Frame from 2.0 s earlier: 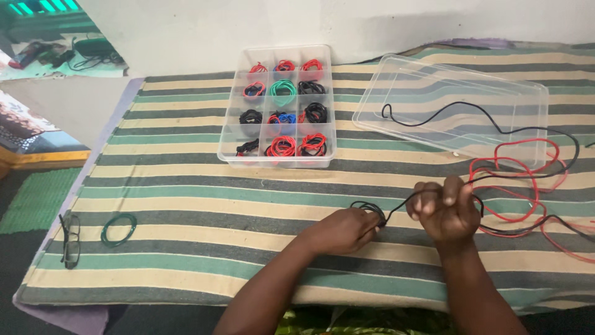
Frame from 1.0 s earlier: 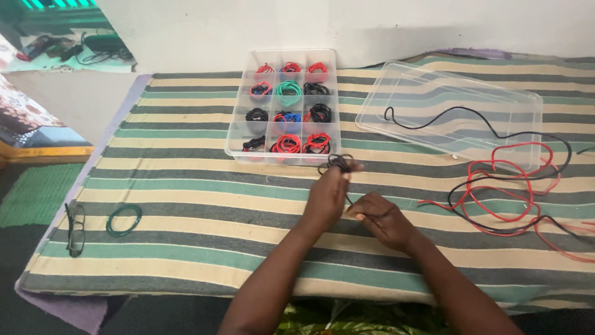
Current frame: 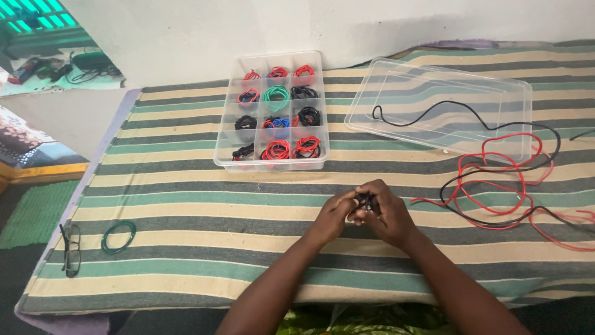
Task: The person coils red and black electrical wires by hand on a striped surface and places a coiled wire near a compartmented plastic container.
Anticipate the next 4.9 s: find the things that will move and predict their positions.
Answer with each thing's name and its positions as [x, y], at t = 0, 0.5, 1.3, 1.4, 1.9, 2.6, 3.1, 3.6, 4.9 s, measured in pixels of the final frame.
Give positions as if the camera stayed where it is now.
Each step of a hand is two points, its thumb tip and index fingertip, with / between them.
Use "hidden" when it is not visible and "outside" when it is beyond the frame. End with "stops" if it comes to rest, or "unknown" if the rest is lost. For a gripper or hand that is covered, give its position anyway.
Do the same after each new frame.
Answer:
short black wire coil: [363, 202] [364, 205] [368, 201] [369, 199] [371, 211] [367, 203] [369, 210] [360, 206] [357, 201]
left hand: [353, 201]/[365, 203] [363, 201]/[374, 206] [366, 210]/[360, 207] [366, 208]/[365, 194] [367, 214]/[377, 198] [355, 199]/[363, 182] [355, 207]/[367, 186] [351, 201]/[361, 183] [353, 196]/[352, 190]
right hand: [360, 212]/[360, 193] [368, 196]/[368, 194] [369, 194]/[373, 194] [376, 188]/[372, 190] [372, 189]/[366, 201] [375, 182]/[364, 192] [373, 185]/[366, 197] [368, 186]/[362, 201] [359, 207]/[362, 191]

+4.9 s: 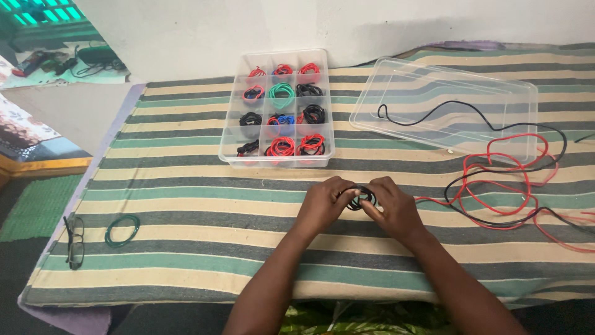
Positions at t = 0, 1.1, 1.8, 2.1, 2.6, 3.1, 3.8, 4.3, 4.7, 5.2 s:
left hand: [357, 192]/[355, 186] [366, 204]/[364, 194] [364, 200]/[368, 184] [363, 202]/[368, 187] [349, 184]/[351, 176] [354, 192]/[357, 183] [356, 188]/[355, 172] [361, 192]/[363, 178] [365, 193]/[369, 181] [359, 194]/[360, 179]
right hand: [362, 204]/[365, 187] [384, 183]/[376, 186] [380, 184]/[370, 188] [373, 190]/[362, 198] [357, 200]/[362, 183] [365, 195]/[368, 181] [366, 196]/[369, 177] [371, 197]/[369, 199] [387, 185]/[391, 198] [376, 186]/[370, 189]

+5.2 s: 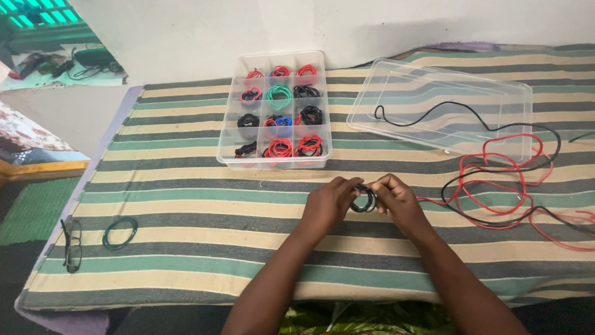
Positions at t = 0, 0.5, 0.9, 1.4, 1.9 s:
short black wire coil: [363, 198] [363, 207] [367, 213] [357, 200] [362, 204]
left hand: [359, 195]/[360, 180] [356, 204]/[366, 187] [355, 209]/[370, 194] [354, 192]/[358, 180] [358, 193]/[361, 183]
right hand: [376, 187]/[369, 190] [377, 188]/[375, 191] [373, 190]/[366, 204] [368, 195]/[358, 188] [371, 203]/[361, 190]

